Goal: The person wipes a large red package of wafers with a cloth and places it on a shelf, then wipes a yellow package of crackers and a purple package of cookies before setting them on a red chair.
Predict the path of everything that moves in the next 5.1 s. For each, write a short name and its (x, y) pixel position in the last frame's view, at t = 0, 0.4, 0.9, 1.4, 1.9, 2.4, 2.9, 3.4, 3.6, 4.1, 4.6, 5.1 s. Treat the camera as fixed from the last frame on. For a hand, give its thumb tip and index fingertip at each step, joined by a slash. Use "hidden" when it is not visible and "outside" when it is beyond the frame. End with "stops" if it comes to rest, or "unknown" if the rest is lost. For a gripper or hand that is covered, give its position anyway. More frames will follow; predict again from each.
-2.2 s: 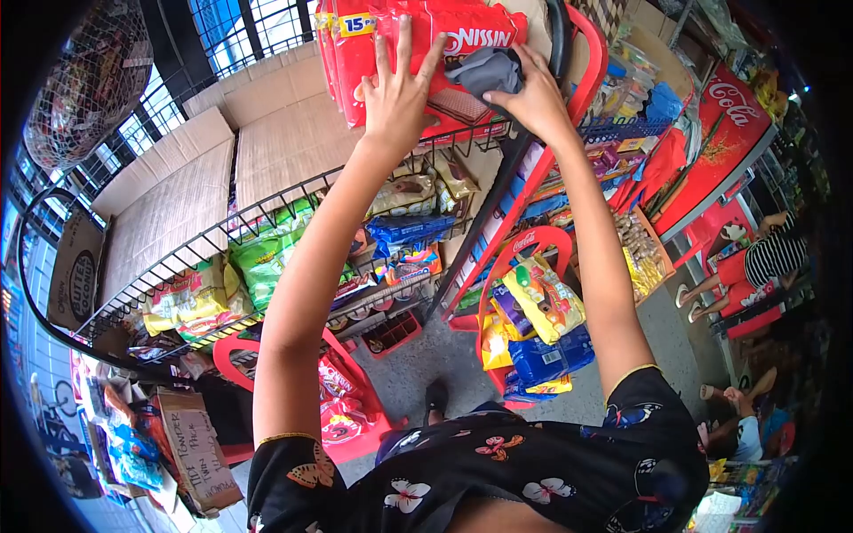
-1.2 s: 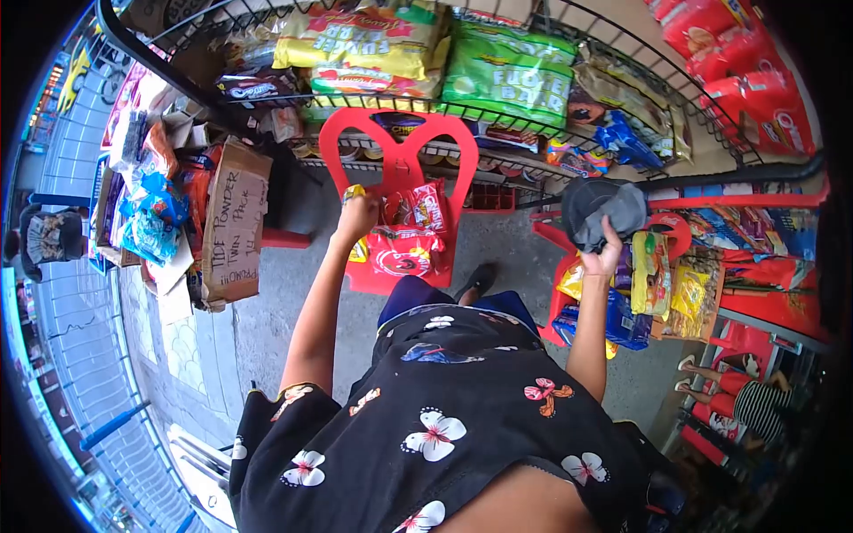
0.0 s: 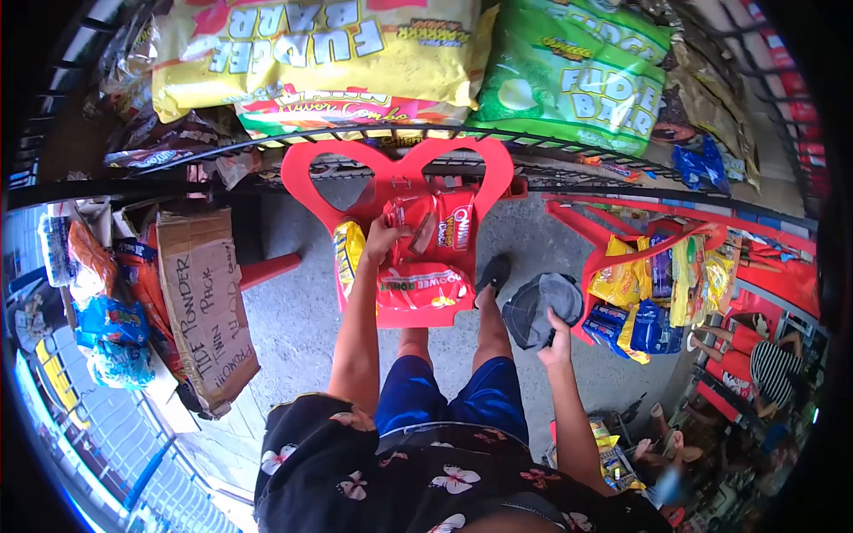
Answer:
gray and black cloth: (542, 309) (537, 278) (674, 328) (501, 370) (531, 320) (536, 290) (432, 428) (560, 227) (644, 239) (699, 368) (513, 453) (576, 429)
large red Nissin wafer package: (432, 229) (446, 248) (480, 345) (485, 256) (466, 269) (471, 274) (507, 258) (466, 295) (470, 308) (514, 306) (530, 257) (457, 321)
left hand: (409, 228)/(402, 215) (405, 318)/(393, 264) (412, 520)/(408, 372) (486, 374)/(485, 311) (494, 368)/(471, 298) (479, 350)/(441, 264) (472, 362)/(456, 322) (465, 369)/(406, 282) (437, 410)/(368, 283) (441, 360)/(354, 265) (477, 328)/(474, 290) (443, 354)/(455, 370)
right hand: (550, 309)/(544, 299) (539, 276)/(517, 260) (600, 391)/(620, 315) (518, 370)/(533, 357) (512, 346)/(536, 327) (524, 320)/(540, 295) (449, 420)/(457, 413) (575, 247)/(584, 221) (640, 243)/(630, 211) (599, 410)/(653, 330) (534, 447)/(520, 447) (550, 436)/(564, 406)

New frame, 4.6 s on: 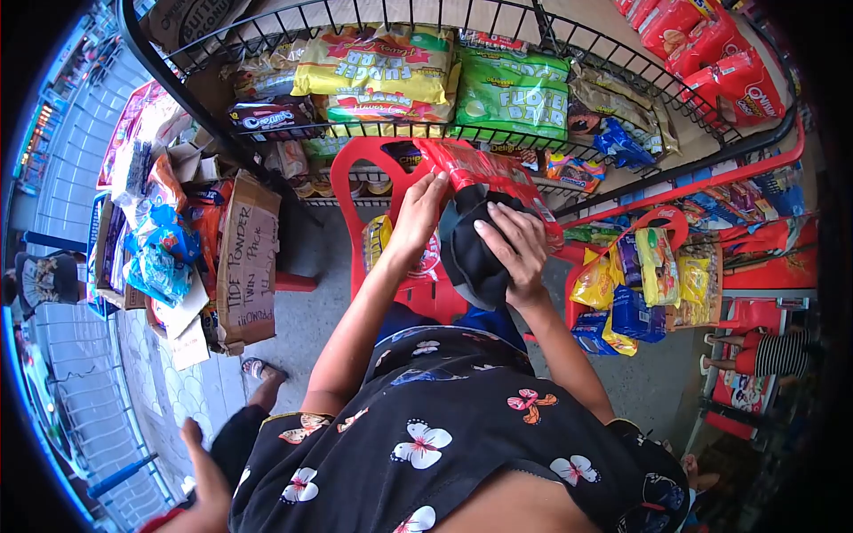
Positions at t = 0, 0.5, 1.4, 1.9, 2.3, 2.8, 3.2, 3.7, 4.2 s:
gray and black cloth: (477, 247) (525, 253) (447, 229) (418, 265) (428, 196) (496, 154) (471, 159) (490, 170) (537, 154)
large red Nissin wafer package: (486, 187) (446, 223) (439, 283) (453, 219) (435, 238) (421, 214) (413, 209) (409, 202) (457, 151)
left hand: (447, 172)/(450, 180) (432, 185)/(439, 205) (405, 212)/(425, 210) (397, 192)/(428, 196) (366, 176)/(399, 170) (350, 181)/(381, 170) (347, 182)/(369, 174) (337, 176)/(362, 164) (362, 179)/(384, 170)
right hand: (494, 251)/(477, 225) (507, 258)/(509, 230) (448, 270)/(443, 243) (431, 278)/(419, 258) (424, 242)/(416, 217) (479, 181)/(471, 165) (454, 177)/(458, 160) (477, 166)/(463, 168) (481, 192)/(495, 141)

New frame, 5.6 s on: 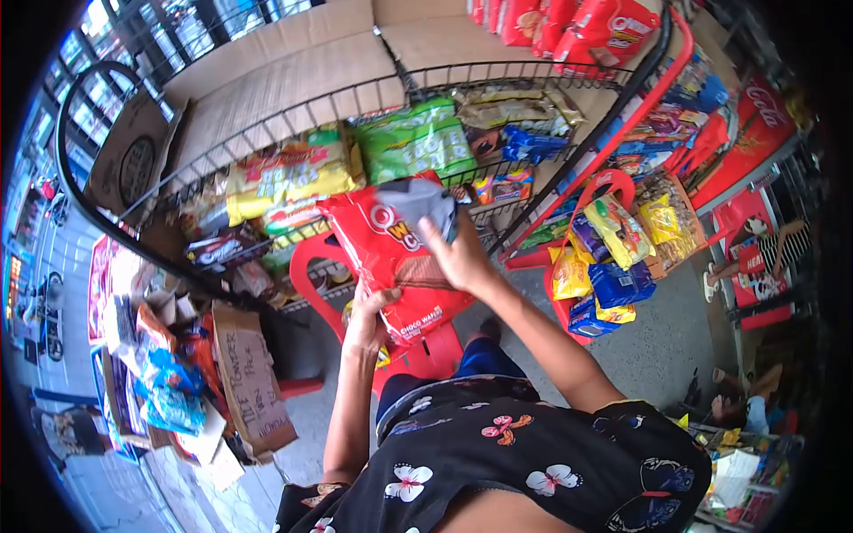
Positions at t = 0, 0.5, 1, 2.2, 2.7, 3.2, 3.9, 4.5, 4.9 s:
gray and black cloth: (422, 209) (611, 230) (668, 78) (641, 66) (651, 79) (671, 72) (664, 78) (662, 82) (679, 74)
large red Nissin wafer package: (397, 257) (541, 195) (644, 29) (610, 30) (612, 28) (623, 41) (619, 45) (619, 49) (629, 42)
left hand: (392, 297)/(384, 258) (515, 197)/(507, 172) (636, 37)/(615, 8) (605, 59)/(578, 2) (598, 58)/(578, 7) (613, 21)/outside (604, 38)/outside (615, 43)/outside (617, 12)/outside
right hand: (423, 225)/(429, 192) (595, 217)/(594, 190) (661, 51)/(670, 48) (624, 60)/(651, 48) (638, 60)/(655, 47) (658, 35)/(651, 8) (655, 46)/(651, 21) (655, 55)/(649, 26) (671, 40)/(671, 9)

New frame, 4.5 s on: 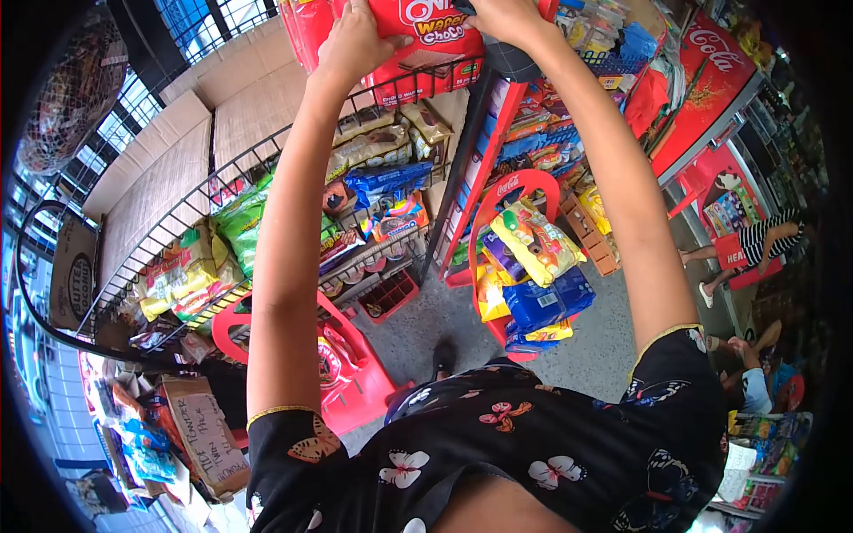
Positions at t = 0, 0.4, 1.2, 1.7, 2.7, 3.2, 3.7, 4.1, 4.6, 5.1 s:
gray and black cloth: (508, 56) (520, 35) (469, 129) (471, 132) (463, 148) (335, 345) (333, 363) (366, 379) (325, 373) (243, 332)
large red Nissin wafer package: (424, 40) (426, 26) (438, 23) stops
yellow Hansel crackers package: (297, 387) (297, 387) (297, 387) (297, 387) (297, 387) (297, 387) (297, 387) (291, 375) (281, 379) (253, 355)
left hand: (409, 36)/outside outside (332, 7)/(300, 41) (311, 54)/(309, 51) (248, 40)/(247, 33) (320, 348)/(312, 333) (299, 378)/(274, 373) (309, 388)/(297, 393) (256, 415)/(250, 384) (244, 370)/(236, 347)
right hand: (484, 24)/outside outside (453, 96)/(477, 41) (457, 106)/(469, 48) (472, 126)/(488, 105) (340, 304)/(331, 323) (325, 365)/(319, 349) (376, 350)/(361, 354) (302, 358)/(303, 360) (218, 344)/(215, 324)

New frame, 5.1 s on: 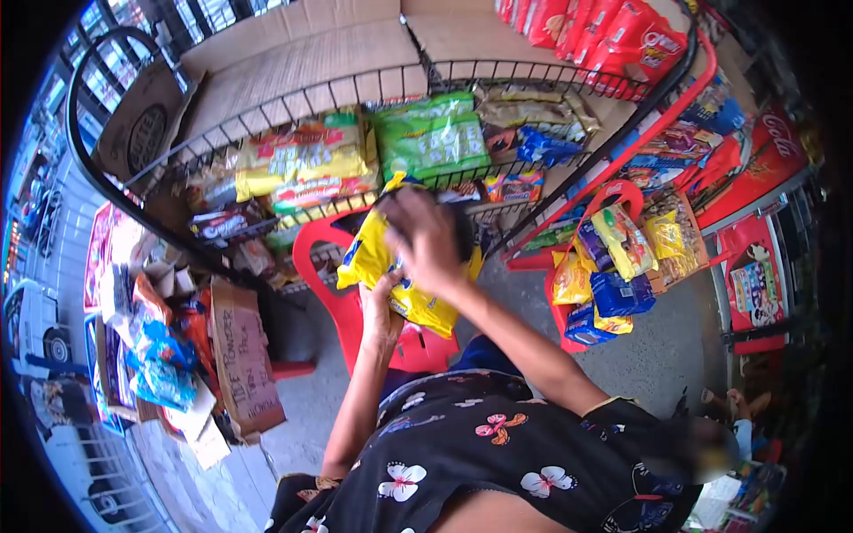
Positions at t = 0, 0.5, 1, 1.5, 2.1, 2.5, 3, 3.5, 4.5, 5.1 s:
gray and black cloth: (433, 227) (388, 242) (445, 274) (521, 285) (547, 295) (593, 257) (550, 284) (552, 330) (465, 477) (512, 498)
yellow Hansel crackers package: (397, 264) (435, 243) (416, 226) (474, 235) (479, 229) (517, 279) (495, 266) (496, 304) (438, 444) (487, 484)
left hand: (397, 275)/(381, 249) (387, 270)/(375, 249) (374, 266)/(384, 242) (456, 249)/(462, 234) (454, 248)/(456, 228) (474, 269)/(483, 259) (518, 280)/(495, 264) (470, 338)/(481, 307) (446, 475)/(449, 457) (481, 497)/(486, 485)
right hand: (388, 234)/(391, 210) (361, 274)/(342, 242) (415, 305)/(416, 262) (499, 307)/(502, 273) (546, 281)/(529, 277) (596, 223)/(564, 225) (541, 303)/(544, 264) (553, 363)/(533, 359) (463, 496)/(448, 487) (496, 511)/(487, 505)

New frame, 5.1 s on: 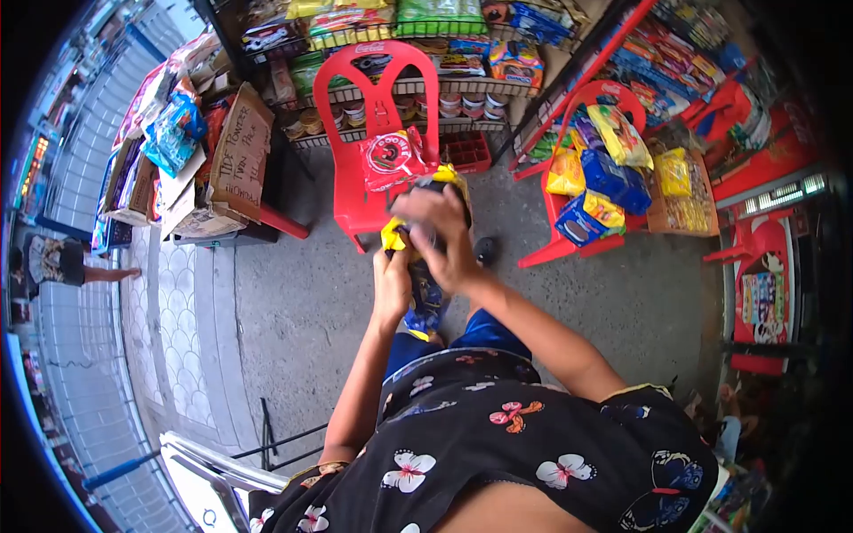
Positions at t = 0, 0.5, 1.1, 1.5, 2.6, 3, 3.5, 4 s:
gray and black cloth: (433, 213) (531, 270) (481, 248) (484, 133) (514, 13) outside (514, 31) (511, 47)
yellow Hansel crackers package: (420, 253) (446, 252) (446, 191) (434, 163) outside outside outside outside
left hand: (404, 243)/(415, 238) (358, 188)/(382, 192) (423, 212)/(425, 196) (421, 182)/(419, 169) (433, 12)/(431, 14) outside outside outside
right hand: (411, 234)/(400, 210) (519, 237)/(487, 214) (452, 270)/(445, 225) (468, 154)/(443, 118) (513, 14)/(504, 17) (483, 5)/outside (538, 31)/(534, 35) (537, 45)/(533, 52)

